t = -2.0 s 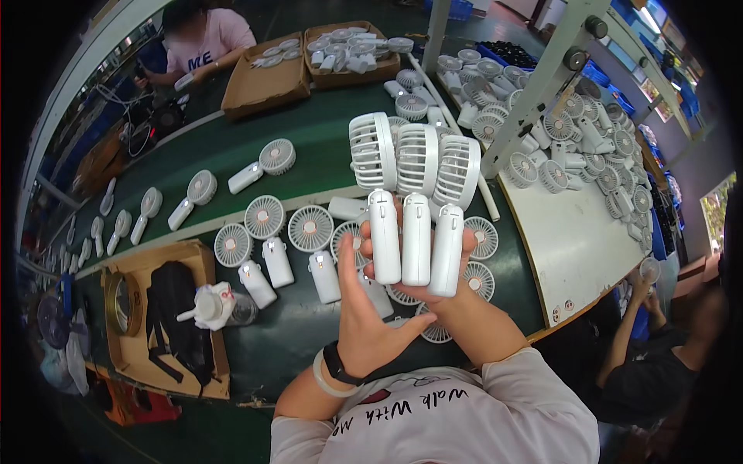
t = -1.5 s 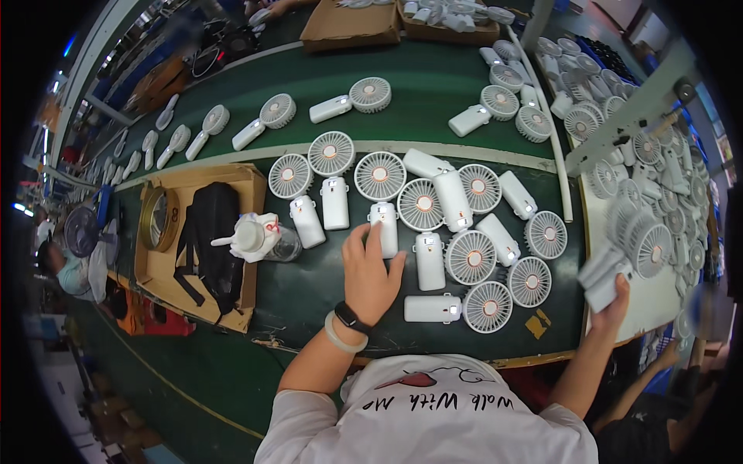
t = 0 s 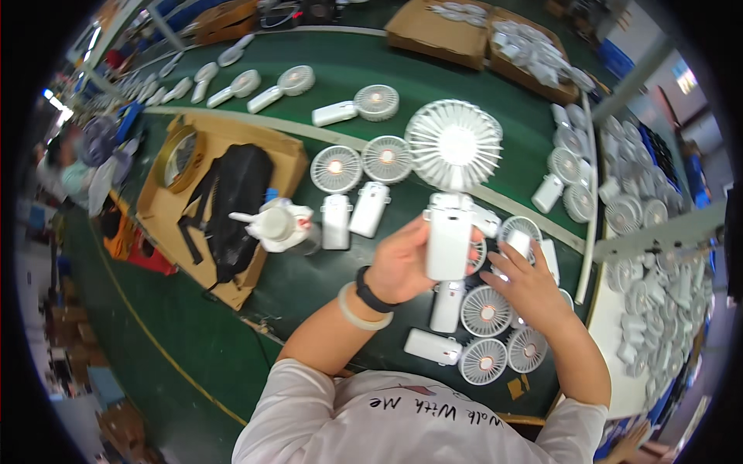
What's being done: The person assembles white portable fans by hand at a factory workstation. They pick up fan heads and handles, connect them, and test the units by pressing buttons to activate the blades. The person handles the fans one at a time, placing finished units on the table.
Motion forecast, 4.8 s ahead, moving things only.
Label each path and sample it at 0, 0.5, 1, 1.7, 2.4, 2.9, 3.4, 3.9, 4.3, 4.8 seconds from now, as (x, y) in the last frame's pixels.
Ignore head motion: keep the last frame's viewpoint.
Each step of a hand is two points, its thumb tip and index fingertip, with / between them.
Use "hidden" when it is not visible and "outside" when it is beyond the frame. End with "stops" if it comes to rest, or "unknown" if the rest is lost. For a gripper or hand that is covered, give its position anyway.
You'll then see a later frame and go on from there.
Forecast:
white handheld fan: (453, 183) (453, 196) (453, 181) (415, 207) (422, 191) (423, 202) (416, 208) (388, 226) (368, 213) (366, 219)
white handheld fan: (495, 292) (568, 254) (539, 209) (505, 199) (479, 193) (462, 172) (476, 196) (455, 215) (401, 203) (400, 207)
left hand: (425, 219)/(462, 205) (461, 238)/(455, 197) (461, 217)/(456, 184) (442, 272)/(442, 243) (440, 256)/(452, 206) (440, 265)/(449, 220) (425, 280)/(456, 225) (401, 289)/(427, 227) (381, 277)/(402, 219) (367, 283)/(401, 223)
right hand: (508, 290)/(490, 276) (582, 273)/(549, 259) (551, 263)/(521, 230) (486, 234)/(497, 205) (469, 237)/(478, 205) (447, 217)/(451, 196) (459, 237)/(468, 205) (441, 253)/(449, 222) (515, 185)/(520, 178) (505, 178)/(518, 161)

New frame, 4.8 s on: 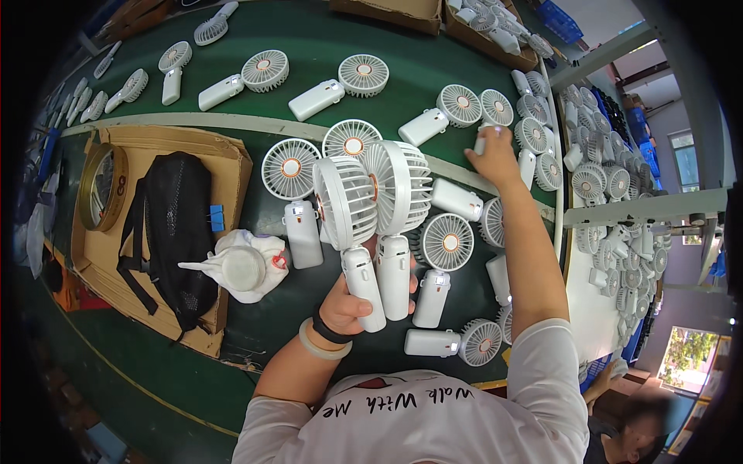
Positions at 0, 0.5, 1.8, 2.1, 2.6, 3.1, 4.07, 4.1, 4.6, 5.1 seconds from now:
white handheld fan: (353, 235) (352, 238) (347, 247) (344, 253) (322, 270) (364, 248) (380, 256) (376, 255) (388, 263) (364, 285)
white handheld fan: (397, 218) (398, 216) (391, 221) (391, 223) (368, 241) (356, 192) (411, 265) (409, 265) (421, 262) (385, 231)
white handheld fan: (492, 118) (484, 190) (455, 208) (448, 214) (421, 226) (502, 233) (534, 68) (536, 50) hidden hidden
white handheld fan: (248, 78) (248, 78) (248, 78) (248, 78) (248, 78) (248, 78) (248, 78) (248, 78) (397, 72) (395, 40)
left hand: (372, 311)/(389, 229) (380, 311)/(396, 235) (390, 317)/(395, 230) (393, 318)/(398, 239) (380, 330)/(395, 244) (398, 303)/(395, 260) (375, 309)/(403, 266) (373, 307)/(402, 265) (403, 323)/(422, 279) (397, 332)/(408, 284)
right hand: (471, 151)/(484, 133) (501, 232)/(474, 196) (438, 244)/(444, 207) (430, 258)/(450, 223) (407, 298)/(432, 247) (490, 286)/(451, 260) (527, 87)/(521, 86) (534, 66)/(530, 64) (367, 110)/(363, 101) (353, 91)/(369, 72)

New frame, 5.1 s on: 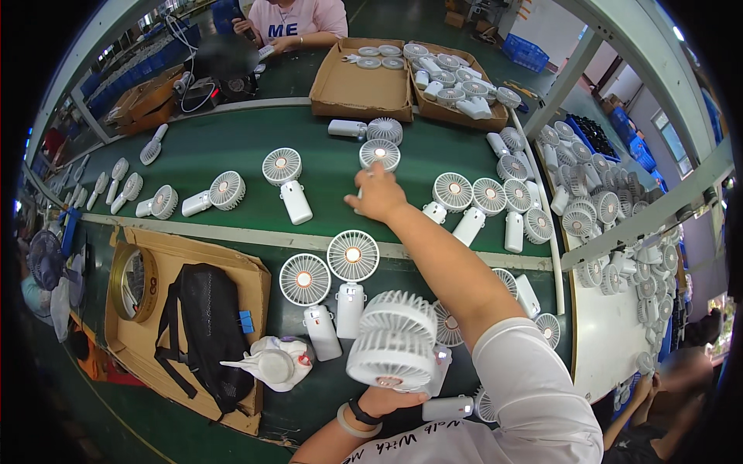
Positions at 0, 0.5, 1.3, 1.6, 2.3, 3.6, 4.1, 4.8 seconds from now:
white handheld fan: (389, 365) (366, 346) (357, 343) (359, 344) (362, 348) (516, 328) (597, 332) (609, 317)
white handheld fan: (401, 319) (399, 332) (394, 326) (397, 329) (392, 328) (490, 330) (611, 326) (623, 319)
white handheld fan: (378, 165) (455, 273) (462, 343) (440, 353) (436, 330) (510, 341) (594, 324) (638, 310)
white handheld fan: (287, 180) (287, 180) (287, 180) (287, 180) (287, 180) (287, 180) (414, 187) (468, 208)
white handheld fan: (447, 197) (447, 197) (447, 197) (447, 197) (447, 197) (447, 197) (447, 197) (462, 200)
left hand: (423, 399)/(427, 359) (379, 397)/(413, 343) (382, 395)/(410, 344) (375, 391)/(413, 342) (403, 394)/(404, 322) (512, 406)/(523, 370) (424, 219)/(409, 199) (430, 240)/(449, 216)
right hand: (354, 199)/(365, 179) (480, 252)/(436, 256) (451, 340)/(451, 302) (448, 345)/(447, 313) (452, 332)/(445, 310) (537, 337)/(481, 324) (589, 350)/(607, 334) (473, 217)/(471, 220)

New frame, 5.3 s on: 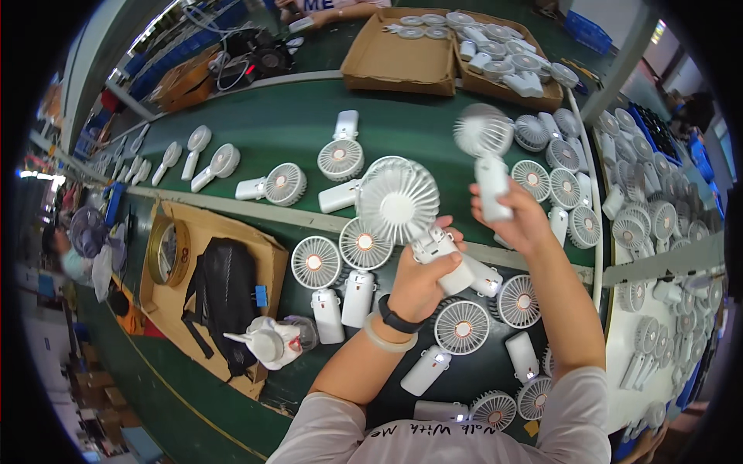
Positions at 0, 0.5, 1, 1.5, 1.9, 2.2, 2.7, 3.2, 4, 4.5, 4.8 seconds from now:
white handheld fan: (412, 220) (465, 231) (478, 210) (465, 205) (461, 212) (469, 239) (481, 307) (523, 347) (665, 371) (666, 358) (666, 358)
white handheld fan: (488, 157) (543, 188) (547, 188) (524, 194) (519, 203) (530, 209) (551, 244) (586, 312) (646, 351) stops
white handheld fan: (346, 195) (346, 195) (346, 195) (346, 195) (346, 195) (346, 195) (346, 195) (346, 195) (494, 207) (517, 205) (534, 242)
left hand: (456, 255)/(447, 220) (467, 265)/(455, 223) (481, 251)/(469, 214) (474, 246)/(462, 208) (470, 252)/(457, 213) (472, 272)/(459, 227) (480, 314)/(465, 259) (499, 343)/(491, 290) (461, 221)/(453, 198) (467, 225)/(499, 227) (496, 283)/(512, 252)
right hand: (501, 194)/(484, 174) (566, 218)/(533, 202) (577, 210)/(537, 213) (523, 233)/(521, 200) (516, 242)/(518, 202) (521, 254)/(527, 209) (527, 306)/(544, 247) (562, 386)/(571, 316) (653, 361)/(650, 349) (597, 284)/(600, 270) (512, 223)/(533, 208)

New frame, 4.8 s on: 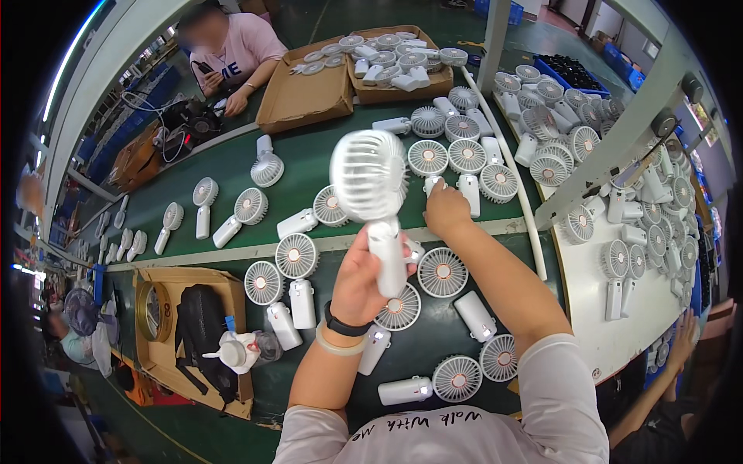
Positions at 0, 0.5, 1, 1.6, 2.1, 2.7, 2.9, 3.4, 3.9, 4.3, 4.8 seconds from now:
white handheld fan: (431, 169) (423, 196) (417, 189) (419, 200) (422, 200) (427, 198) (427, 205) (358, 213) (327, 220) (329, 220) (299, 245)
white handheld fan: (375, 205) (349, 223) (344, 224) (363, 253) (336, 252) (325, 245) (328, 244) (315, 240) (294, 255) (305, 249) (281, 271)
white handheld fan: (318, 212) (318, 212) (318, 212) (318, 212) (318, 212) (318, 212) (318, 212) (318, 212) (413, 206) (404, 218) (418, 220)
white handheld fan: (432, 266) (432, 266) (432, 266) (432, 266) (432, 266) (432, 266) (432, 266) (417, 262) (412, 302) stops
left hand: (379, 253)/(392, 225) (364, 257)/(351, 226) (361, 252)/(346, 224) (394, 287)/(376, 263) (403, 294)/(386, 264) (387, 282)/(376, 253) (389, 284)/(379, 250) (338, 303)/(357, 236) (335, 316)/(346, 243) (346, 313)/(353, 244) (326, 337)/(325, 270)
right hand: (427, 207)/(443, 187) (472, 247)/(422, 211) (454, 204)/(407, 204) (420, 238)/(419, 207) (420, 241)/(419, 206) (421, 240)/(421, 208) (421, 244)/(423, 211) (410, 281)/(411, 251) (375, 226)/(367, 212) (420, 265)/(412, 261) (441, 234)/(427, 230)

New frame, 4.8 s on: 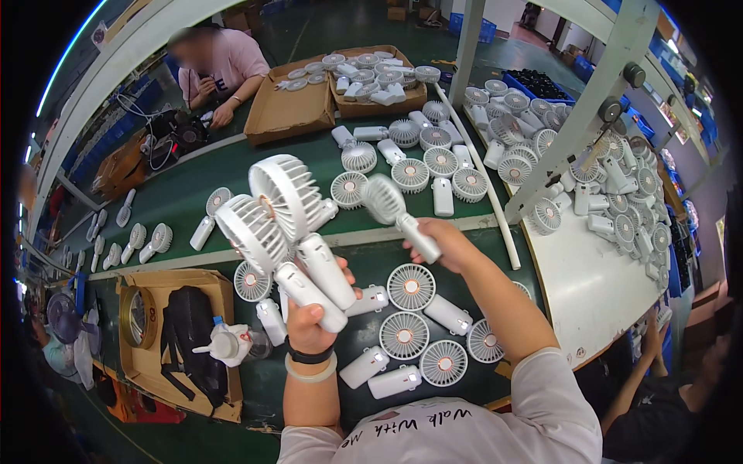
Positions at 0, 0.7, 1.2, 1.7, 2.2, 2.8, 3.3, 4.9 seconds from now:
white handheld fan: (300, 220) (373, 246) (376, 248) (372, 253) (382, 254) (447, 259) hidden hidden
white handheld fan: (275, 258) (353, 275) (362, 274) (358, 280) (362, 278) (486, 269) (580, 270) (577, 259)
white handheld fan: (398, 215) (458, 229) (468, 225) (468, 226) (443, 226) (421, 249) (403, 256) (353, 269)
left hand: (321, 311)/(318, 252) (396, 327)/(392, 268) (399, 327)/(393, 263) (392, 329)/(393, 265) (423, 327)/(403, 275) (402, 274)/(409, 259) (373, 275)/(405, 256) (364, 314)/(355, 297)
right hand: (419, 228)/(406, 227) (442, 266)/(436, 233) (444, 269)/(439, 233) (436, 270)/(434, 236) (414, 326)/(421, 259) (471, 311)/(438, 274) (582, 260)/(571, 261) (397, 223)/(406, 213)

